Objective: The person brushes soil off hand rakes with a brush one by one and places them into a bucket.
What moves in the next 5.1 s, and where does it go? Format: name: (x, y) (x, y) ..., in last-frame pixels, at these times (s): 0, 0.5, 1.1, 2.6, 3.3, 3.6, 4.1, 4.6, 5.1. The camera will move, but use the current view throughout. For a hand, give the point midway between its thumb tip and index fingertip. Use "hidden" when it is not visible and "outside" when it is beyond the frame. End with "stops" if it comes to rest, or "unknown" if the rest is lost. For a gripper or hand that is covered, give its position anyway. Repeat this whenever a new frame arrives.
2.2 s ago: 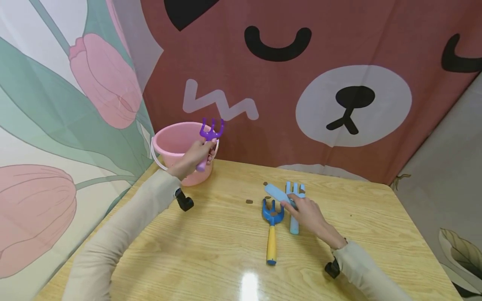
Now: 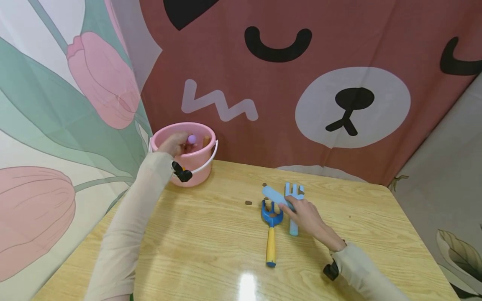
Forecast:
light blue brush: (280, 199) (280, 200) (280, 200) (285, 199) (288, 199) (290, 199) stops
left hand: (196, 141) (192, 145) (194, 144) (191, 138) (199, 137) (203, 139) (211, 139) (217, 143) (222, 152)
right hand: (283, 203) (283, 204) (284, 204) (289, 203) (292, 203) (294, 203) stops

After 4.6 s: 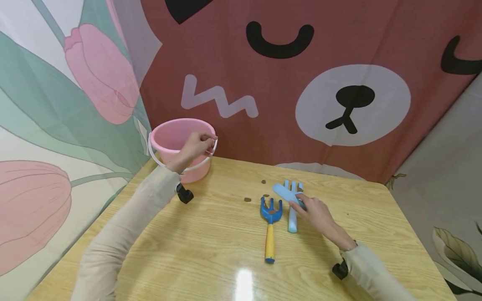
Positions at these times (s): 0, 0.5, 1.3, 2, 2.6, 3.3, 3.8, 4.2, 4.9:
light blue brush: (290, 196) (292, 196) (299, 196) (303, 198) (305, 199) stops
left hand: (217, 140) (223, 149) (234, 167) (241, 181) (249, 194) (261, 214) (267, 224) (272, 226) (275, 231)
right hand: (294, 200) (297, 200) (303, 200) (306, 201) (309, 203) stops

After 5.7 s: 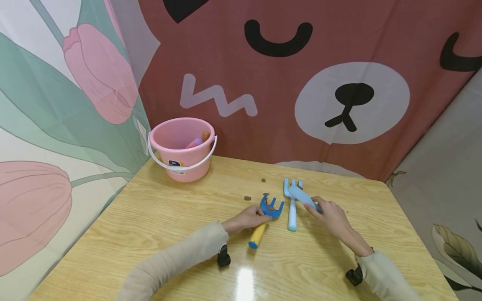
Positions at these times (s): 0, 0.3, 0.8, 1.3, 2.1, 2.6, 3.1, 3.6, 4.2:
blue rake with yellow handle: (264, 222) (262, 221) (258, 220) (256, 216) (253, 213) stops
light blue brush: (306, 198) (305, 198) (305, 198) (305, 198) (294, 197) (282, 197) (278, 198) (274, 200) (279, 196)
left hand: (270, 222) (268, 221) (266, 219) (264, 218) (261, 214) (261, 211) stops

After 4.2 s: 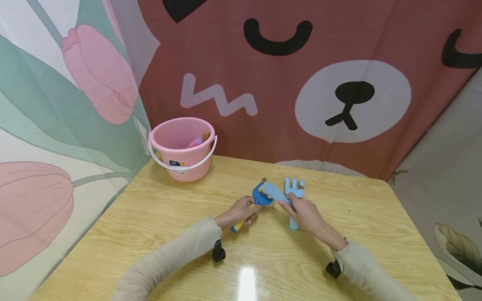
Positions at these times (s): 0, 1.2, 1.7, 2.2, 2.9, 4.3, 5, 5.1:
right hand: (284, 204) (289, 198) (293, 200) (291, 203) (290, 206) (283, 204) stops

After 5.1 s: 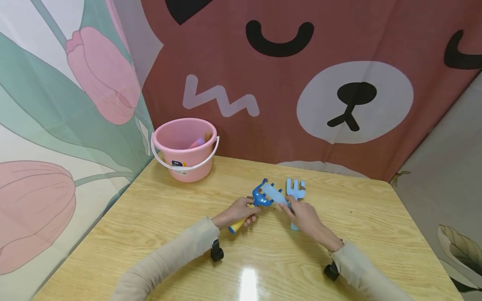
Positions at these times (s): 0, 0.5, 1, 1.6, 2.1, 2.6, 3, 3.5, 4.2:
blue rake with yellow handle: (252, 208) (253, 209) (253, 208) (249, 205) (246, 197) (243, 189) (240, 182) (233, 167) (220, 150)
left hand: (262, 213) (263, 214) (261, 212) (259, 208) (253, 199) (249, 191) (247, 183) (240, 166) (227, 149)

